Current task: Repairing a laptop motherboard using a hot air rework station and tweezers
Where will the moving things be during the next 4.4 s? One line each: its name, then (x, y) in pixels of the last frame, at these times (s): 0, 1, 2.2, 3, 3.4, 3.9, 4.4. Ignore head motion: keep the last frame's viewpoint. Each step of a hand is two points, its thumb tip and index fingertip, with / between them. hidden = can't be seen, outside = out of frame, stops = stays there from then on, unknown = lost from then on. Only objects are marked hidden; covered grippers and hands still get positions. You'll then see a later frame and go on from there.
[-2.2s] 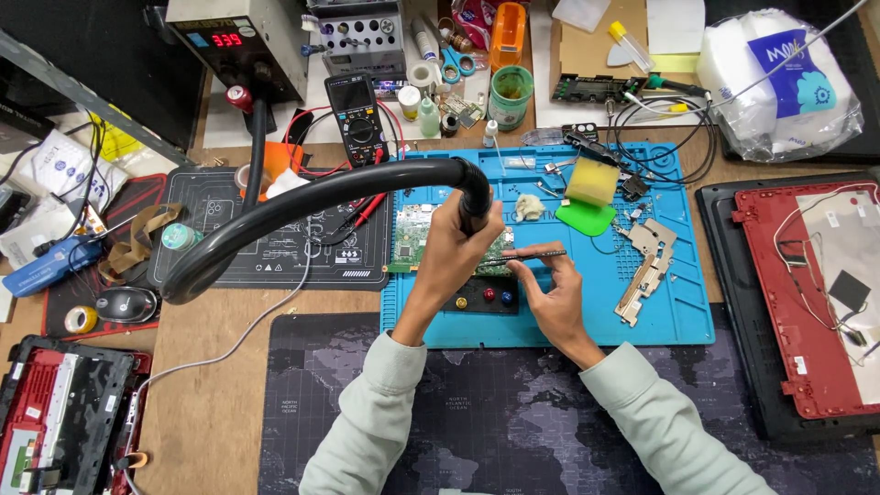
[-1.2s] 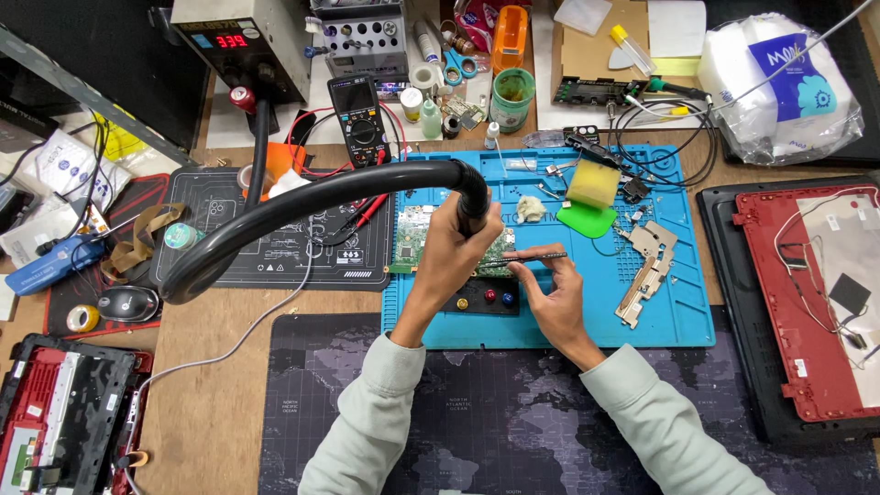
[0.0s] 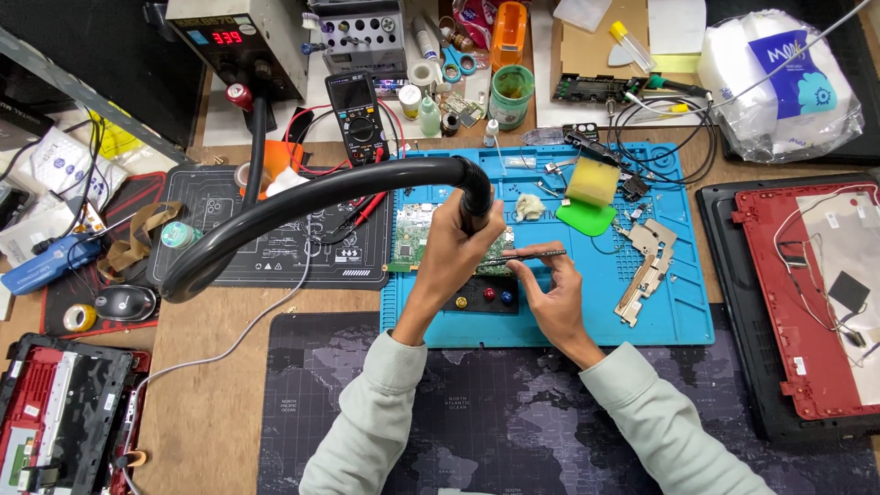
black hot air gun with hose: (476, 195) (474, 197) (454, 205) (417, 191) (416, 190) (416, 193) (411, 197)
metal tweezers: (524, 256) (526, 257) (528, 250) (516, 171) (515, 171) (515, 172) (526, 176)
left hand: (502, 204)/(490, 225) (502, 204)/(486, 229) (487, 212)/(481, 227) (453, 188)/(445, 204) (454, 188)/(446, 203) (453, 188)/(445, 203) (450, 194)/(438, 204)
right hand: (511, 261)/(516, 256) (511, 262)/(517, 259) (521, 255)/(525, 248) (507, 174)/(512, 165) (508, 173)/(511, 166) (507, 174)/(511, 167) (518, 182)/(523, 174)

